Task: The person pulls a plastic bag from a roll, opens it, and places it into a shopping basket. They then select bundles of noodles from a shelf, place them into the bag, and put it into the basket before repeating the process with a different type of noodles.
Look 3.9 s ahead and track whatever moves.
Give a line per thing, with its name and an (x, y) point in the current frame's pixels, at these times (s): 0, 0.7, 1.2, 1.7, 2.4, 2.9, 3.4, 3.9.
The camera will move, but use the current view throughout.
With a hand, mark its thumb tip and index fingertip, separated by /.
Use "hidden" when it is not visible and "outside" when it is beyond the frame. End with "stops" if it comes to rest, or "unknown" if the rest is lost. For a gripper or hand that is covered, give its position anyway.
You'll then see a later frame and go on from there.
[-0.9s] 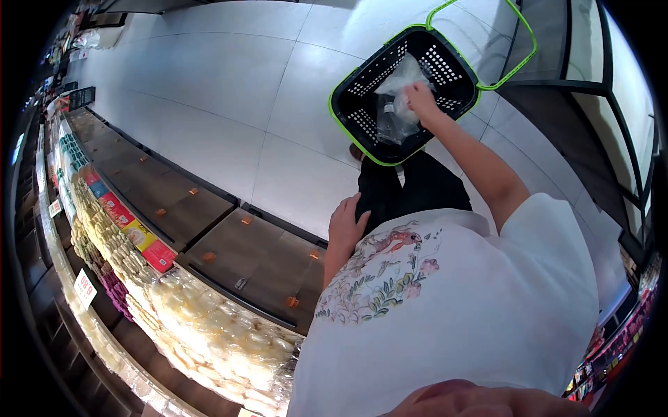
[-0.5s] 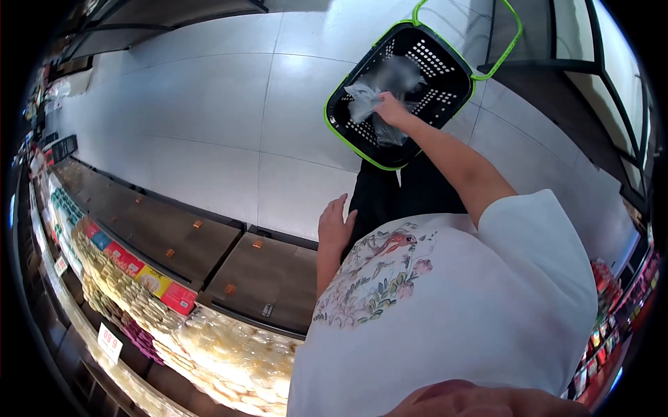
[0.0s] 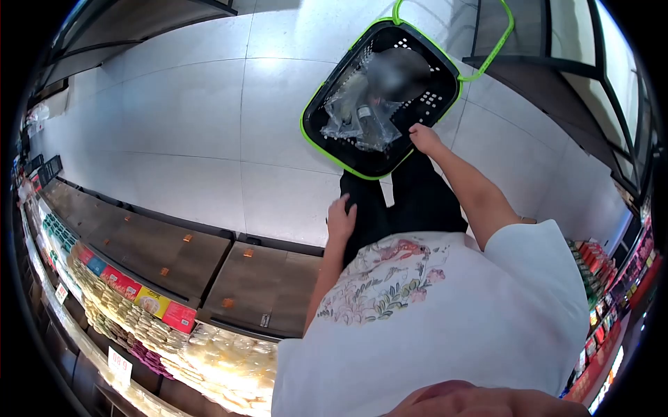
empty crumpled plastic bag: hidden (394, 77) (396, 101) (389, 95) (407, 112) (407, 136) (415, 144) (431, 125)
left hand: (356, 208)/(347, 195) (381, 199)/(365, 188) (379, 192)/(362, 179) (373, 189)/(359, 174) (378, 196)/(370, 184) (405, 154)/(398, 139) (410, 155)/(397, 129) (342, 135)/(337, 122)
right hand: (410, 136)/(410, 131) (393, 81)/(387, 75) (396, 102)/(397, 103) (393, 107)/(390, 99) (408, 130)/(402, 118) (409, 165)/(401, 130) (423, 159)/(432, 133) (473, 166)/(473, 142)

